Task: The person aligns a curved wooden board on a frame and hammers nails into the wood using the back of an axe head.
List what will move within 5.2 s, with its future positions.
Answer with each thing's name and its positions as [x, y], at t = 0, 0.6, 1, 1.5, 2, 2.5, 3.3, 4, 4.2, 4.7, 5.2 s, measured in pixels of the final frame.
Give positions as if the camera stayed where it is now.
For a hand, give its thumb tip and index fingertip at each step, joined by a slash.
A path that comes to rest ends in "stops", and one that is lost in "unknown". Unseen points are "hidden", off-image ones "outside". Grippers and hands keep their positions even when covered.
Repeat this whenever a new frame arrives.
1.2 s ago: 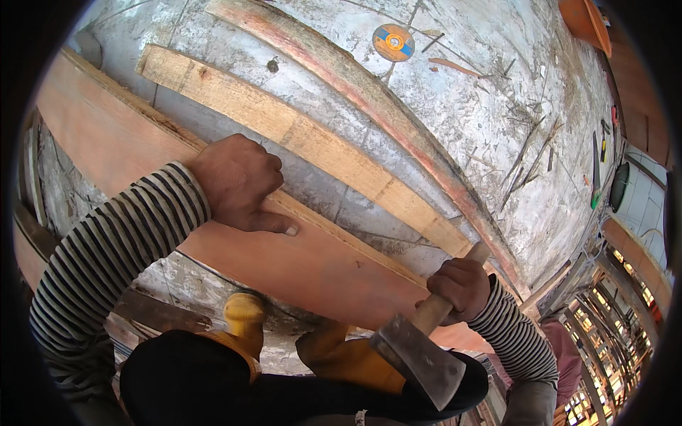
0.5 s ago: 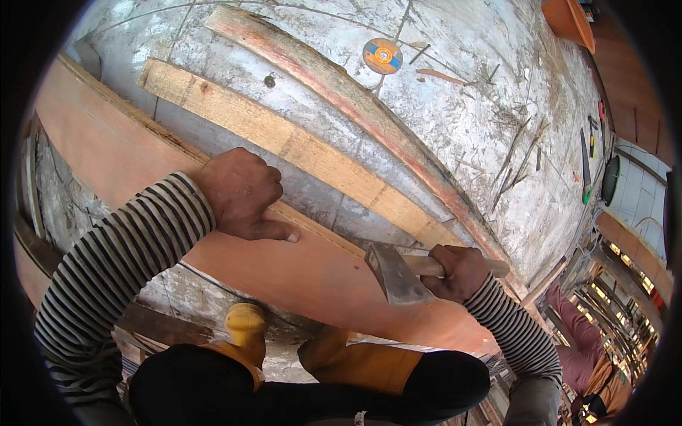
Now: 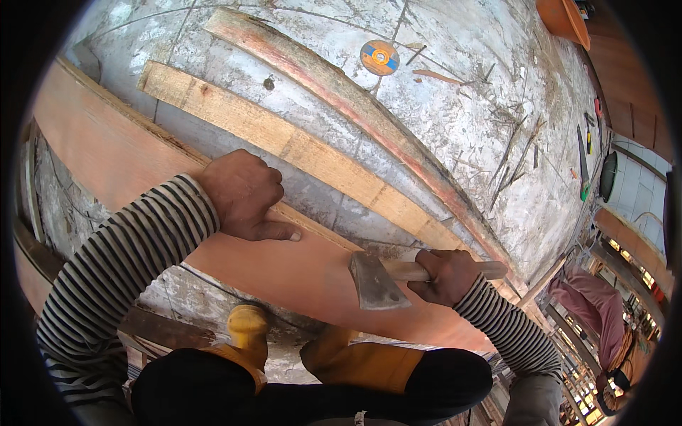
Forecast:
axe with wooden handle: [405, 274] [430, 244] [409, 295] [424, 143] [417, 158] stops
curved reddish plywood board: [245, 256] [245, 248] [245, 245] [172, 160] [143, 170] [143, 162] [203, 213] stops
bunch of metal nails: hidden hidden hidden hidden hidden hidden [207, 262] [252, 265] [257, 272] [265, 286] [266, 297]
left hand: [292, 233]/[255, 199] [292, 231]/[255, 198] [295, 228]/[259, 197] [315, 206]/[298, 185] [95, 138]/[98, 150] [113, 172]/[129, 189] [199, 193]/[221, 242] [243, 211]/[290, 239] [254, 223]/[292, 242] [272, 244]/[293, 266] [273, 253]/[293, 278]
right hand: [413, 295]/[422, 277] [424, 280]/[431, 265] [406, 292]/[416, 279] [415, 181]/[436, 173] [213, 202]/[232, 152] [207, 195]/[234, 163] [226, 309]/[213, 245] [278, 285]/[281, 253] [286, 281]/[287, 261] [288, 292]/[290, 274] [283, 309]/[287, 285]

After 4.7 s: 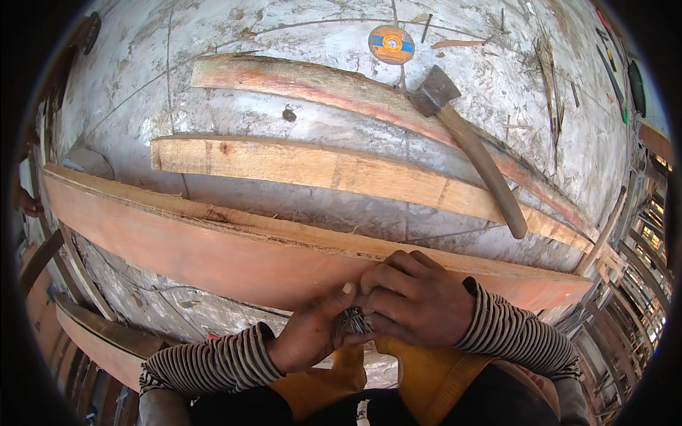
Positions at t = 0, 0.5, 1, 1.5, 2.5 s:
curved reddish plywood board: [272, 266] [272, 266] [272, 266] [272, 266] [236, 240]
left hand: [352, 281]/[377, 291] [354, 287]/[378, 299] [339, 314]/[357, 321] [347, 345]/[352, 332] [242, 269]/[235, 260]
right hand: [379, 322]/[377, 306] [377, 336]/[376, 314] [373, 337]/[372, 328] [363, 343]/[370, 332] [331, 271]/[329, 245]

